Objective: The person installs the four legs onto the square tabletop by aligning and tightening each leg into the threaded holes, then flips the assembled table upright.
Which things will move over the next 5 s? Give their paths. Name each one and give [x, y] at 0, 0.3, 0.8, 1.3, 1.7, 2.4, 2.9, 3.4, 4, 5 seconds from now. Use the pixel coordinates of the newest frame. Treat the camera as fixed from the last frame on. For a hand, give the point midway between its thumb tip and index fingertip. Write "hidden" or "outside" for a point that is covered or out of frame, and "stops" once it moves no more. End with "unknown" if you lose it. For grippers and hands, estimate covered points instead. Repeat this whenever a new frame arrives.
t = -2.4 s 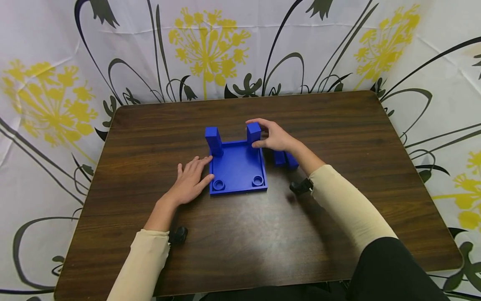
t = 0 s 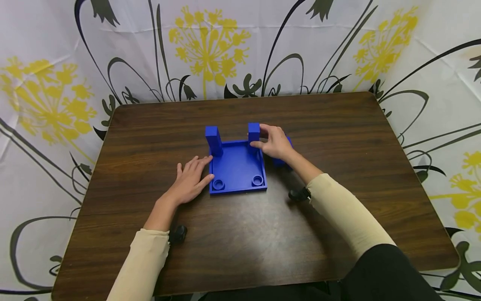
blue square table leg: [289, 142] [289, 142] [289, 142] [289, 142] [289, 149] [293, 152] [297, 153] [293, 140] [248, 154] [210, 177]
right hand: [241, 138] [241, 138] [242, 139] [263, 139] [281, 149] [282, 157] [287, 154] [282, 141] [241, 155] [206, 174]

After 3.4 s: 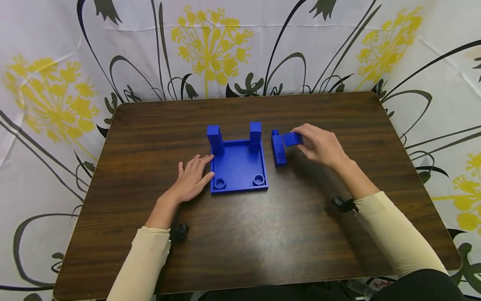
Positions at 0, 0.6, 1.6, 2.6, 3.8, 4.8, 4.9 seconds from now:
blue square table leg: [295, 140] [251, 154] [212, 176] stops
right hand: [283, 140] [243, 155] [207, 173] [206, 174] stops

